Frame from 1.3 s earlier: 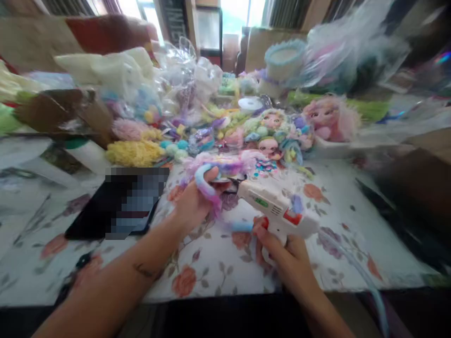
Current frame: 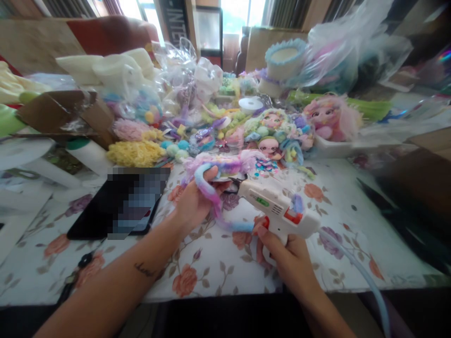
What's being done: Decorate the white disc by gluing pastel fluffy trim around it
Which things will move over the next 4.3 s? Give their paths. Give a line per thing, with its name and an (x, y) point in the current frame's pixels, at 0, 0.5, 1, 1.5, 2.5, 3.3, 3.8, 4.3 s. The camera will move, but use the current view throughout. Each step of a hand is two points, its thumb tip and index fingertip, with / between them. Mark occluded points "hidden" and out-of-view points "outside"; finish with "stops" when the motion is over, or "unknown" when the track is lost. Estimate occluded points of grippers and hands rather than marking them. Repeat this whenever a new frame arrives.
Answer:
left hand: (218, 166)/(219, 162) (219, 166)/(217, 160) (217, 166)/(217, 161) (217, 164)/(214, 159) (222, 167)/(226, 167) (216, 165)/(223, 165) (209, 161)/(224, 165) (215, 164)/(226, 167)
right hand: (257, 225)/(257, 240) (259, 224)/(258, 242) (259, 222)/(259, 240) (259, 221)/(252, 226) (265, 227)/(260, 239) (264, 226)/(270, 257) (265, 226)/(256, 232) (261, 226)/(258, 237)

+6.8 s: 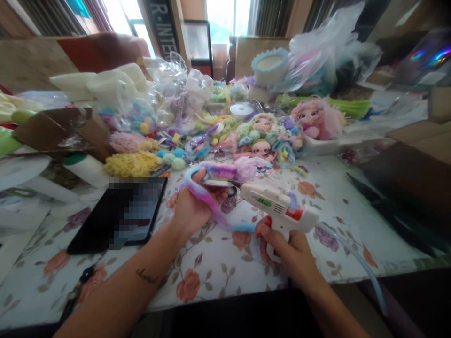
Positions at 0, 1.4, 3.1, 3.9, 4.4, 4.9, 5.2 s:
white hot glue gun: (279, 209) (355, 172) (352, 177) stops
white disc with fluffy doll decoration: (218, 179) (212, 172) (206, 169) (209, 169) (218, 179) (221, 185) (220, 185)
pastel fluffy trim strip: (216, 209) (221, 210) (243, 190) (238, 184) (247, 198) (245, 200) (244, 200)
left hand: (203, 166)/(221, 171) (200, 167)/(207, 161) (209, 167)/(204, 170) (213, 173)/(210, 172) (219, 171)/(214, 172) (219, 170)/(226, 180) (218, 170)/(225, 178)
right hand: (258, 224)/(258, 239) (338, 181)/(341, 185) (227, 190)/(229, 195) (234, 184)/(231, 183) (236, 179)/(244, 191) (238, 176)/(252, 188) (237, 179)/(250, 189)

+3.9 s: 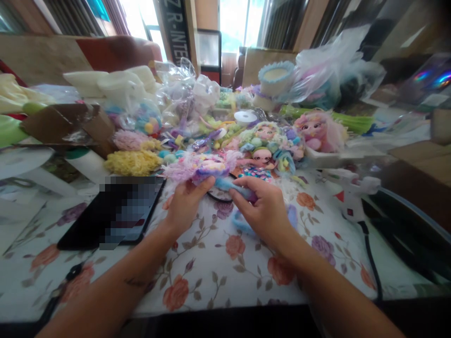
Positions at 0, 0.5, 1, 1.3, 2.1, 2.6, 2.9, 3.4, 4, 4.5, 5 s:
white disc with fluffy doll decoration: (208, 174) (216, 184) (218, 190) (218, 191) (218, 191) (218, 191) (217, 191) (216, 189) (215, 188) (220, 193) (222, 197)
pastel fluffy trim strip: (236, 191) (244, 206) (241, 208) (240, 208) (240, 208) (241, 209) (240, 209) (239, 208) (239, 208) (243, 213) (250, 217)
left hand: (212, 178)/(209, 176) (218, 176)/(212, 177) (217, 176)/(224, 185) (216, 175)/(224, 184) (215, 174)/(223, 184) (215, 173)/(224, 181) (213, 172)/(223, 180) (212, 171)/(221, 179) (209, 171)/(219, 178) (220, 180)/(226, 188) (225, 183)/(227, 191)
right hand: (232, 191)/(229, 189) (234, 187)/(241, 198) (236, 183)/(249, 196) (235, 186)/(247, 197) (234, 185)/(248, 197) (234, 186)/(244, 198) (232, 185)/(243, 198) (230, 186)/(241, 197) (228, 194)/(245, 200) (232, 189)/(239, 193) (234, 183)/(246, 186)

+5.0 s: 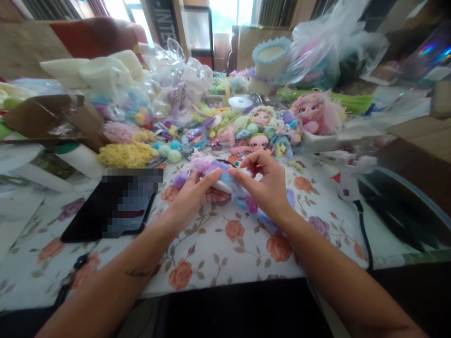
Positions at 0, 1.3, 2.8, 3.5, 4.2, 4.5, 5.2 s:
white disc with fluffy doll decoration: (218, 183) (218, 183) (214, 177) (210, 170) (210, 171) (211, 171) (214, 175)
pastel fluffy trim strip: (247, 201) (246, 203) (239, 201) (230, 174) (230, 171) (230, 172) (231, 175)
left hand: (221, 169)/(224, 178) (218, 166)/(226, 179) (203, 159)/(217, 168) (197, 152)/(212, 164) (198, 152)/(213, 161) (203, 156)/(213, 166) (207, 160)/(217, 165)
right hand: (230, 168)/(242, 171) (225, 170)/(238, 172) (230, 176)/(239, 170) (215, 186)/(233, 183) (232, 175)/(230, 179) (234, 175)/(233, 179) (232, 174)/(229, 181)

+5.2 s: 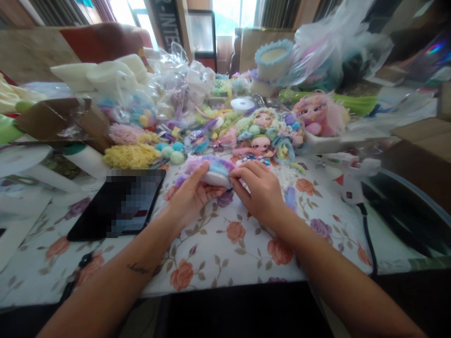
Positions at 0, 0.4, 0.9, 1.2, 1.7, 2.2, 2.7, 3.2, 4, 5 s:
white disc with fluffy doll decoration: (216, 177) (215, 176) (216, 177) (216, 177) (216, 179) (217, 180) (216, 180) (215, 179) (222, 183) (228, 180)
pastel fluffy trim strip: (233, 177) (233, 177) (239, 189) (240, 191) (239, 192) (239, 194) (240, 194) (240, 193) (245, 191) (251, 190)
left hand: (209, 161)/(219, 167) (208, 160)/(216, 167) (211, 164)/(216, 172) (211, 164)/(215, 171) (217, 167)/(215, 173) (222, 169)/(209, 169) (217, 164)/(219, 173) (210, 161)/(214, 172) (222, 169)/(226, 174) unknown
right hand: (234, 175)/(231, 183) (236, 179)/(228, 179) (230, 183)/(224, 179) (230, 185)/(221, 178) (226, 188)/(221, 180) (223, 189)/(220, 181) (223, 192)/(222, 177) (226, 190)/(222, 178) (240, 173)/(238, 176) (245, 190)/(243, 188)

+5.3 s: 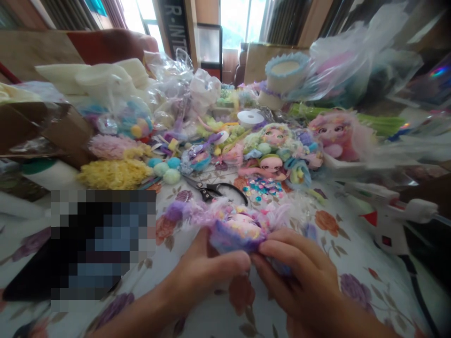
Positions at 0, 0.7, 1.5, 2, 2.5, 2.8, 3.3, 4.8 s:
white disc with fluffy doll decoration: (237, 231) (223, 214) (213, 209) (236, 220) (226, 215) (222, 212) hidden (231, 219)
pastel fluffy trim strip: (271, 256) (261, 244) (246, 241) (259, 252) (252, 243) (262, 231) (182, 266) (210, 270)
right hand: (258, 252)/(258, 256) (254, 246)/(245, 224) (235, 244)/(224, 216) (239, 238)/(255, 206) (247, 228)/(249, 225) (254, 221)/(263, 235) (193, 274)/(188, 274) (239, 227)/(264, 182)

